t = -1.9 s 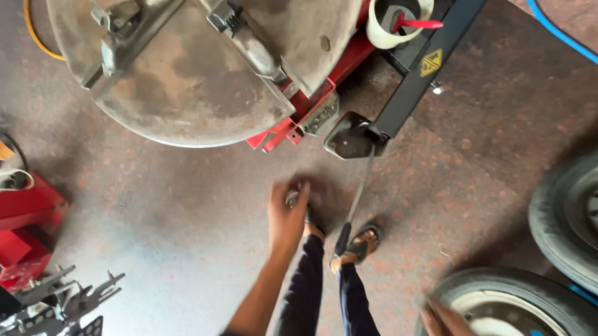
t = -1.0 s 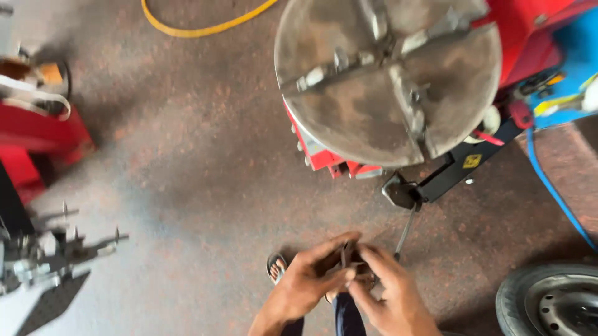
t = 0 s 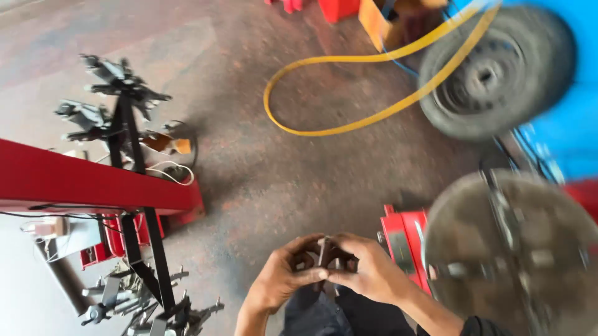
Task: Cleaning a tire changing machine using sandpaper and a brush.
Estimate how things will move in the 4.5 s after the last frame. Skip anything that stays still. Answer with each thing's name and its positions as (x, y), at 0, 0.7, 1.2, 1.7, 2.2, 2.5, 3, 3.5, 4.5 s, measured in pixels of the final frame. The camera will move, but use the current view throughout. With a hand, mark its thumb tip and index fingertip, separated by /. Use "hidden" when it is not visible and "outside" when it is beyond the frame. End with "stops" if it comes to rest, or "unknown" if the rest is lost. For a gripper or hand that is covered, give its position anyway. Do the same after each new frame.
maroon sandpaper piece: (325, 256) (133, 10) outside outside outside outside outside outside outside
left hand: (326, 280)/(325, 243) (138, 7)/(148, 19) outside outside outside outside outside outside outside
right hand: (324, 279)/(322, 253) (141, 9)/(138, 6) outside outside outside outside outside outside outside

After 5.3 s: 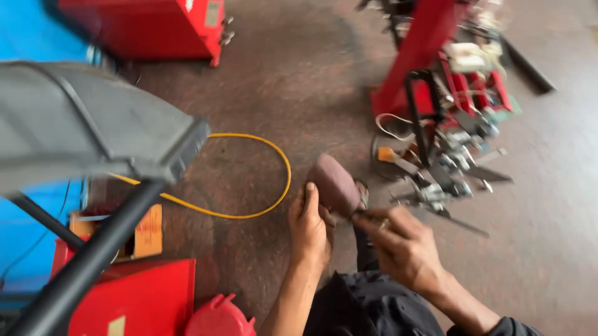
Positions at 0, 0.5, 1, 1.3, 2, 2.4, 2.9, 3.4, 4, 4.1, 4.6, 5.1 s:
maroon sandpaper piece: (334, 185) outside outside outside (113, 7) outside outside outside outside outside stops
wooden-handled scraper knife: (353, 216) outside outside outside outside outside outside outside outside outside outside outside
left hand: (310, 191)/(320, 182) outside outside outside (105, 3)/(104, 11) outside outside outside outside outside stops
right hand: (368, 238)/(351, 220) outside outside outside outside outside outside outside outside outside outside outside

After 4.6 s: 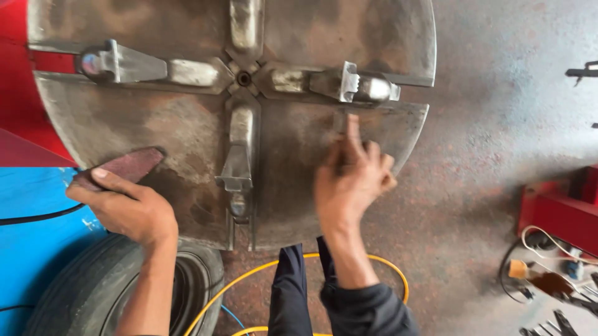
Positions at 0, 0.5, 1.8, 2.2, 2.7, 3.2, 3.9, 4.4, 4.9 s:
wooden-handled scraper knife: (342, 133) (299, 115) (406, 122) (447, 140) (367, 155) (322, 204) (299, 148) (279, 157) (279, 170)
left hand: (100, 172)/(87, 176) (88, 171)/(73, 176) (107, 168)/(96, 172) (110, 170)/(98, 170) (98, 173)/(89, 174) (90, 168)/(80, 171) (95, 165)/(71, 173) (88, 167)/(67, 172) (92, 169)/(69, 174)
right hand: (342, 141)/(355, 115) (305, 142)/(315, 108) (405, 135)/(418, 110) (439, 145)/(448, 123) (384, 155)/(377, 130) (352, 208)/(333, 186) (316, 172)/(287, 152) (301, 178)/(270, 157) (304, 181)/(266, 165)

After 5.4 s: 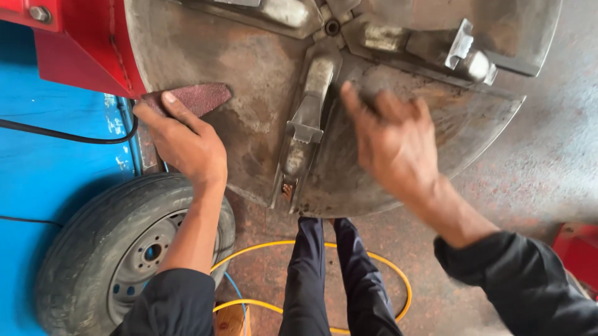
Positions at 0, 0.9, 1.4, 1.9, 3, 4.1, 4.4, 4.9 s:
wooden-handled scraper knife: (353, 96) (388, 150) (395, 170) (439, 176) (307, 212) (341, 208) (466, 149) (465, 125)
left hand: (169, 95)/(142, 94) (164, 95)/(141, 92) (163, 101)/(138, 94) (164, 98)/(150, 93) (175, 100)/(159, 97) (169, 99)/(158, 98) (166, 97)/(156, 97) (173, 101)/(143, 94)
right hand: (367, 129)/(347, 94) (388, 194)/(372, 168) (382, 214)/(377, 180) (419, 209)/(425, 177) (326, 234)/(318, 196) (349, 236)/(333, 202) (462, 169)/(477, 136) (475, 149)/(473, 119)

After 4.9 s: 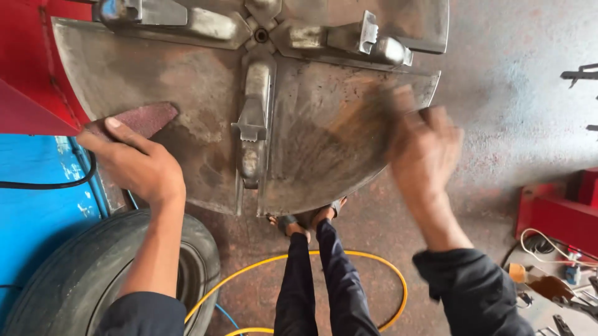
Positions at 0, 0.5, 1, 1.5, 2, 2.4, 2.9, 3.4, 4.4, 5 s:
maroon sandpaper piece: (139, 121) (141, 120) (140, 119) (135, 122) (140, 120) (134, 123) (139, 122) (138, 122) (134, 125) (141, 134)
wooden-handled scraper knife: (392, 103) (418, 112) (413, 104) (396, 97) (304, 74) (289, 128) (287, 84) (292, 154) (311, 176) outside
left hand: (111, 123)/(80, 122) (113, 124)/(101, 126) (112, 123)/(98, 122) (111, 122)/(91, 121) (112, 120)/(90, 123) (112, 120)/(72, 121) (112, 120)/(96, 124) (113, 120)/(94, 126) (108, 121)/(94, 127) (111, 139)/(106, 142)
right hand: (406, 123)/(398, 96) (425, 132)/(420, 103) (421, 126)/(419, 93) (397, 131)/(403, 103) (320, 114)/(300, 66) (313, 152)/(285, 122) (312, 104)/(285, 77) (334, 158)/(286, 149) (346, 178)/(323, 163) outside

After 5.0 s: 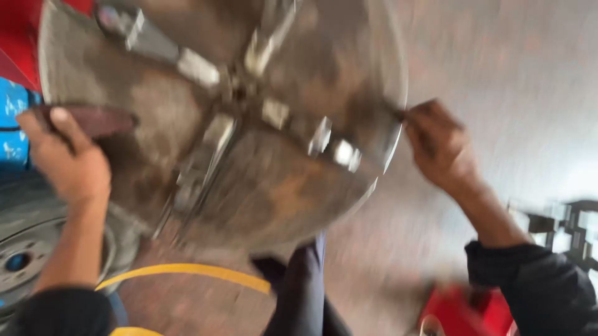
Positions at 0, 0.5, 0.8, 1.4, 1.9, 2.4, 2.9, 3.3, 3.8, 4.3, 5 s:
maroon sandpaper piece: (93, 120) (208, 229) (257, 275) (242, 259) (244, 263) (245, 267) (245, 265) (245, 263) (242, 268) hidden hidden
wooden-handled scraper knife: (400, 114) outside (378, 14) (353, 41) (353, 76) (353, 110) (360, 121) (374, 126) (323, 92) (370, 114) (388, 138)
right hand: (404, 123)/(399, 108) outside (388, 20)/(388, 12) (412, 93)/(395, 90) (375, 91)/(370, 86) (377, 97)/(352, 104) (377, 110)/(355, 107) (382, 117)/(362, 127) (338, 81)/(324, 90) (407, 116)/(386, 131) (410, 125)/(391, 142)

